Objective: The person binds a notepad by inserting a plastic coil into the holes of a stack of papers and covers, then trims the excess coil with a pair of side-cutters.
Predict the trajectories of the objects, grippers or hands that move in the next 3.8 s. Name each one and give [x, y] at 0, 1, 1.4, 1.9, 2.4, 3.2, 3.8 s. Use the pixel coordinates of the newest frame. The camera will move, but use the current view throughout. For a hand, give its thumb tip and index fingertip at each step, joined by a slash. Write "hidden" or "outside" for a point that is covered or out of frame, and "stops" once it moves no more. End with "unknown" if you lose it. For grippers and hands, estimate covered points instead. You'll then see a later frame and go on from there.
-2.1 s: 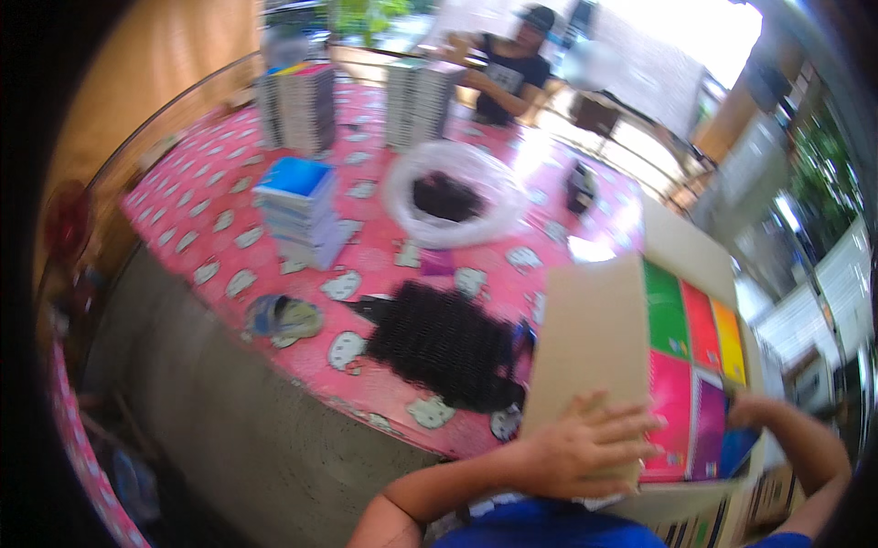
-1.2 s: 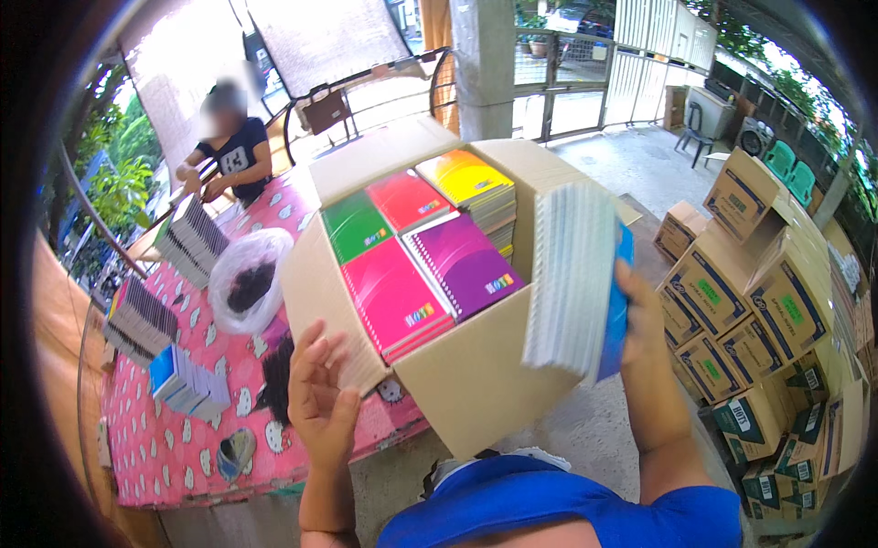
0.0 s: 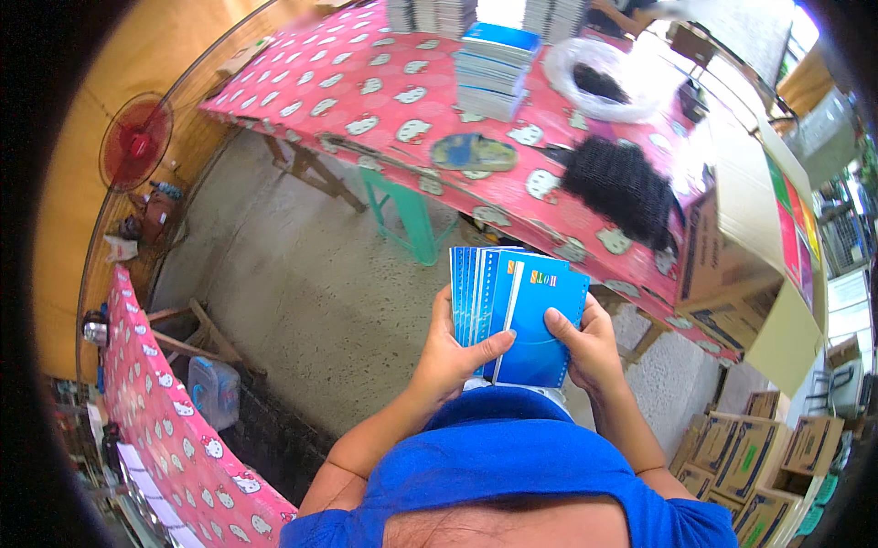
small bundle of blue notepads: [519, 318] [403, 145] [413, 82] [407, 108] outside [501, 30] [500, 29]
tall stack of blue notepads: [494, 73] [494, 73] [494, 73] [494, 73] [494, 73] [493, 60] [494, 38]
blue and olive slipper: [473, 153] [473, 153] [473, 153] [473, 153] [473, 153] [473, 153] [489, 164]
left hand: [512, 333]/[475, 283] [392, 177]/[423, 173] [392, 110]/[376, 88] [401, 144]/[384, 119] [498, 8]/[498, 18] [473, 16]/[496, 37] outside
right hand: [549, 309]/[551, 285] [427, 173]/[437, 97] [428, 117]/[437, 88] [422, 136]/[429, 110] [526, 19]/[558, 23] [564, 39]/[529, 48] [511, 182]/[514, 179]

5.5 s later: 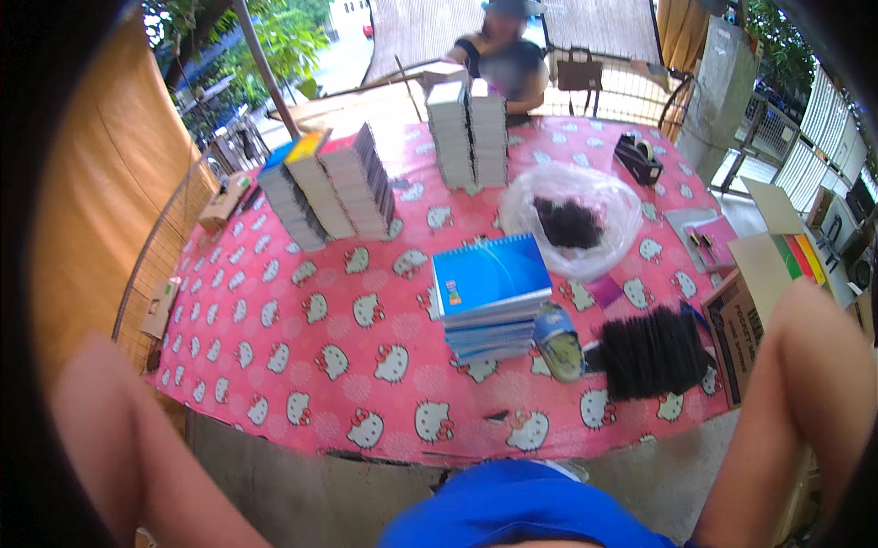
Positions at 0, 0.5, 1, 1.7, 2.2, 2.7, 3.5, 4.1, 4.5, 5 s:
tall stack of blue notepads: [491, 301] [491, 301] [491, 301] [514, 303] [510, 316] [502, 349] stops

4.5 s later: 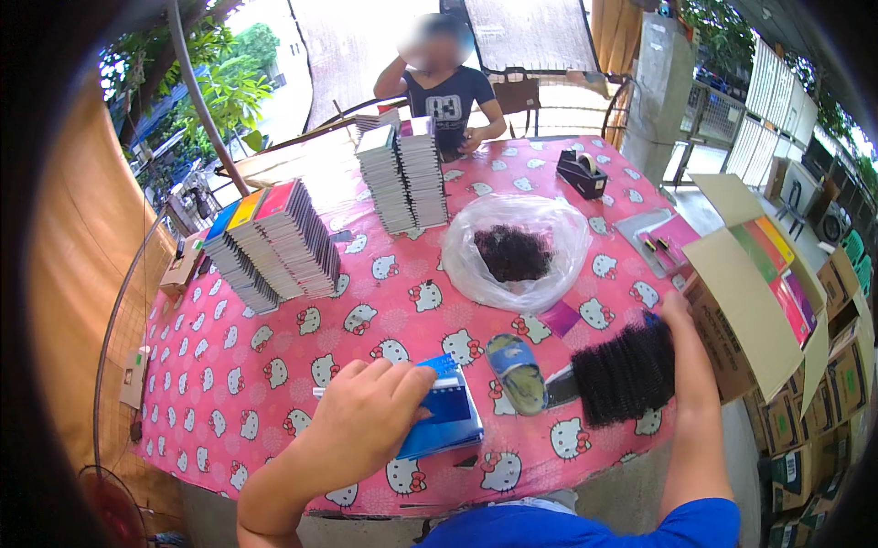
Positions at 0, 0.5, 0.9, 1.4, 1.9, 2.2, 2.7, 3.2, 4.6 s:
blue-handled side-cutters: [653, 319] [660, 321] [672, 318] [614, 318] [526, 441] [524, 444] stops
blue notepad: [425, 390] [420, 400] [405, 409] [397, 393] [398, 393] [398, 395] [393, 398] [399, 399] [405, 403]
black plastic coil: hidden hidden hidden hidden hidden hidden [486, 381] [473, 387] [532, 361]
left hand: [426, 408]/[427, 381] [415, 410]/[429, 394] [438, 425]/[449, 397] [435, 398]/[432, 377] [431, 400]/[422, 381] [434, 399]/[422, 378] [432, 404]/[423, 385] [428, 402]/[418, 382] [430, 400]/[418, 379]
right hand: [665, 304]/[668, 301] [676, 322]/[679, 314] [678, 307]/[682, 296] [644, 324]/[648, 310] [540, 440]/[546, 412] [470, 460]/[476, 371] [491, 391]/[475, 367] [476, 392]/[469, 370] [520, 373]/[541, 357]

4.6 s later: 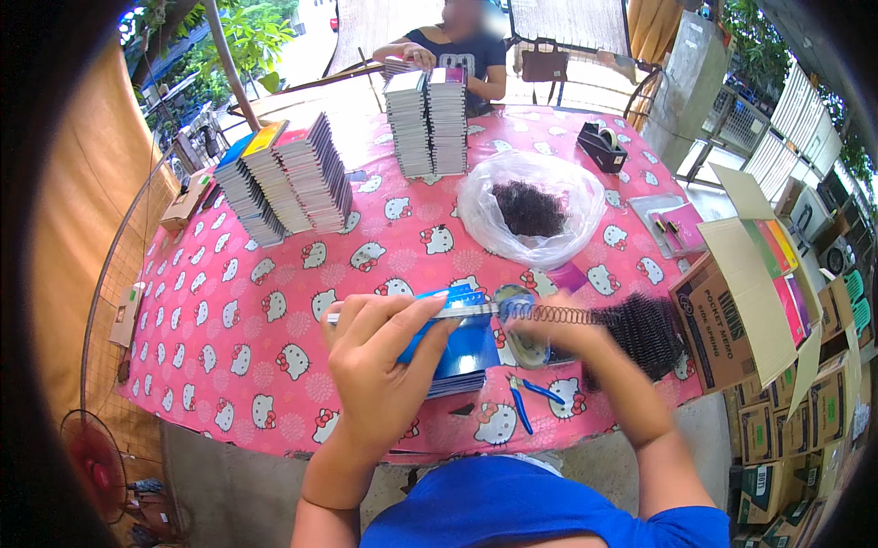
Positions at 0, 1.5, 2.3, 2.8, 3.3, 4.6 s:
blue and olive slipper: [521, 329] [490, 242] [515, 297] [528, 325] stops
blue-handled side-cutters: [528, 397] [528, 397] [528, 397] [524, 396] [496, 422] [535, 407]
blue notepad: [428, 325] [408, 352] [409, 341] [437, 314] [442, 360] [309, 371]
black plastic coil: [538, 314] [477, 314] [436, 313] [465, 315] [474, 343] hidden
left hand: [453, 325]/[447, 297] [395, 323]/[369, 280] [401, 331]/[380, 289] [412, 351]/[401, 335] [444, 386]/[438, 376] [329, 394]/[306, 375]
right hand: [526, 324]/[546, 311] [490, 243]/[468, 212] [478, 317]/[491, 261] [510, 409]/[533, 382] [491, 432]/[502, 395] [561, 472]/[566, 478]

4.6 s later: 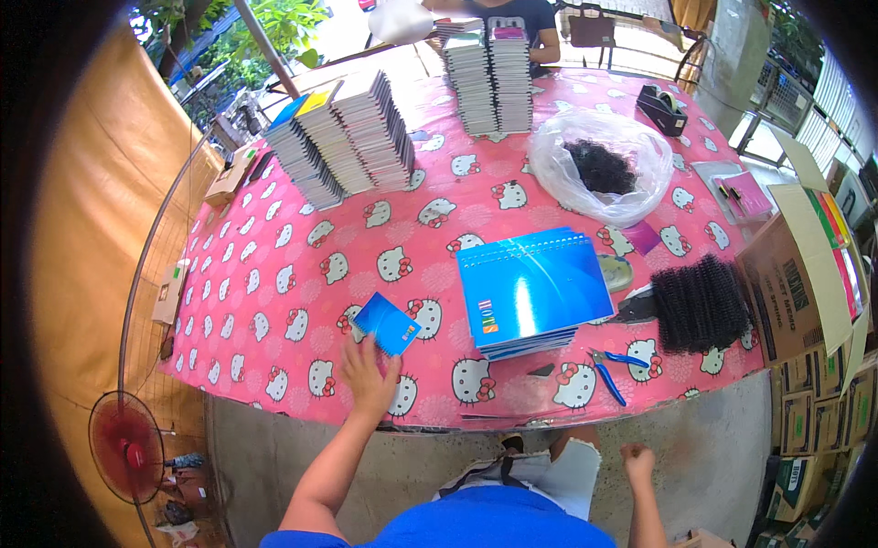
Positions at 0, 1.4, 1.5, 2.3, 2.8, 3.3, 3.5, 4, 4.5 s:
blue notepad: [532, 284] [532, 284] [532, 284] [532, 284] [532, 284] [536, 276] [533, 263] [558, 252] [557, 249]
black plastic coil: hidden hidden hidden hidden hidden hidden hidden [698, 239] [639, 229]
left hand: [393, 359]/[368, 340] [394, 365]/[384, 350] [395, 364]/[385, 349] [394, 365]/[383, 344] [366, 326]/[332, 307] [538, 246]/[529, 231] [538, 228]/[530, 216] [568, 252]/[570, 233] [579, 252]/[562, 232]
right hand: [624, 442]/[627, 448] [619, 417]/[621, 429] [619, 417]/[622, 428] [597, 459]/[592, 467] [715, 272]/[723, 275] [704, 266]/[714, 265] [703, 265]/[712, 265] [703, 249]/[703, 235] [630, 234]/[624, 211]

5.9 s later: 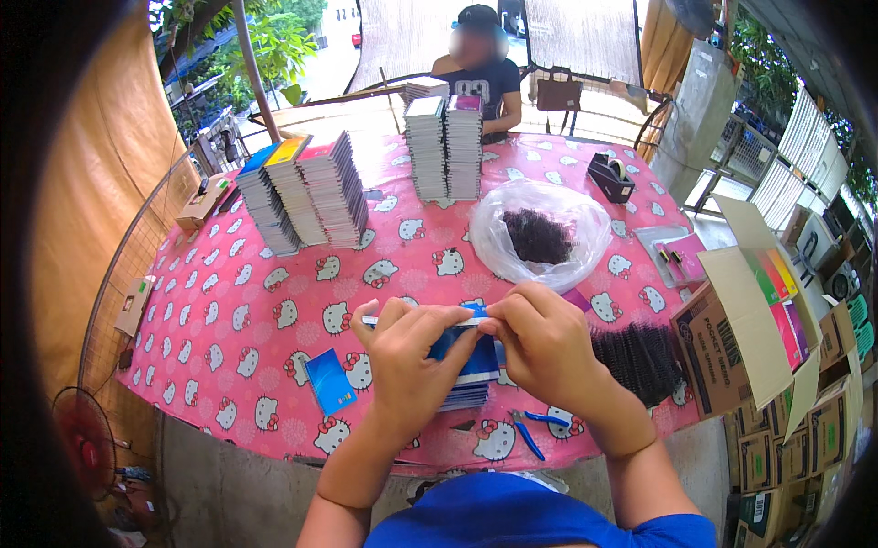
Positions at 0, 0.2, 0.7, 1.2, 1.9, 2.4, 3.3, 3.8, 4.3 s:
blue and olive slipper: [522, 343] [522, 343] [608, 273] [475, 259] [532, 332] [505, 364] stops
blue notepad: [439, 334] [437, 340] [444, 341] [451, 346] [459, 334] [455, 326] [469, 345] [451, 339] [455, 336]
black plastic coil: [491, 318] [537, 330] [544, 328] [480, 324] [465, 316] [461, 305] [481, 330] [474, 349] [479, 347]
left hand: [474, 333]/[465, 316] [472, 339]/[461, 317] [475, 335]/[452, 318] [423, 328]/[404, 298] [415, 342]/[393, 314] [432, 330]/[407, 307] [434, 347]/[416, 327] [474, 395]/[458, 384] [468, 401]/[461, 380]
right hand: [494, 323]/[502, 318] [545, 276]/[547, 265] [542, 290]/[541, 276] [517, 279]/[505, 249] [548, 346]/[545, 327] [475, 319]/[475, 280] [498, 444]/[507, 415] [521, 444]/[529, 408] [505, 454]/[516, 412]

